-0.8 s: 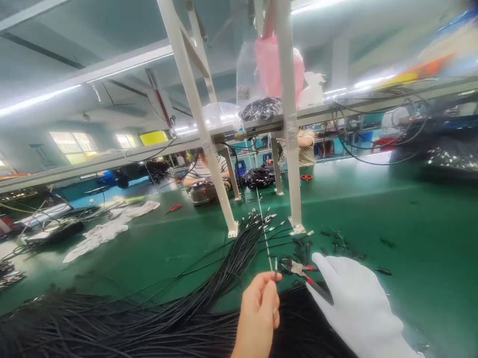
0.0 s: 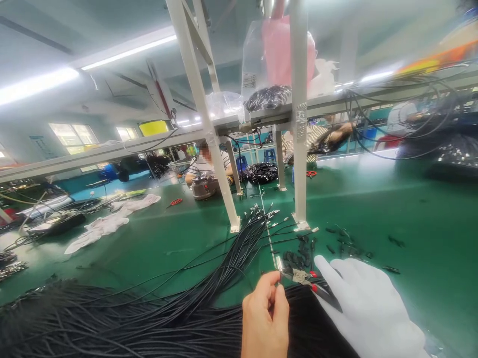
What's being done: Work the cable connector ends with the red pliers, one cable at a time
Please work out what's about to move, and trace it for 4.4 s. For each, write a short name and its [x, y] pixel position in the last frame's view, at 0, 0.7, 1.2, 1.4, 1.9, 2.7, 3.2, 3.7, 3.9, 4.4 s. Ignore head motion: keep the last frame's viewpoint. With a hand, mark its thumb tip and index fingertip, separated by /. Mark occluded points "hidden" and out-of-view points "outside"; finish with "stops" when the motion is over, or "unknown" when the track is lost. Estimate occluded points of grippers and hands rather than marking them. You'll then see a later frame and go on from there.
red-handled pliers: [309, 282] [304, 285] [331, 262] [348, 253] [351, 249] [344, 250] [307, 261] [304, 260] stops
black cable with metal connector: hidden hidden hidden hidden hidden [267, 217] [278, 248] [282, 251] stops
left hand: [283, 284]/[286, 281] [279, 289]/[285, 297] [271, 271]/[279, 274] [257, 217]/[260, 220] [275, 222]/[270, 216] [271, 219]/[270, 218] [281, 251]/[282, 251] [283, 256]/[286, 254] stops
right hand: [318, 281]/[318, 258] [316, 280]/[315, 264] [330, 264]/[330, 254] [339, 255]/[341, 246] [347, 249]/[347, 243] [343, 254]/[345, 245] [316, 262]/[320, 246] [310, 260]/[319, 244] stops

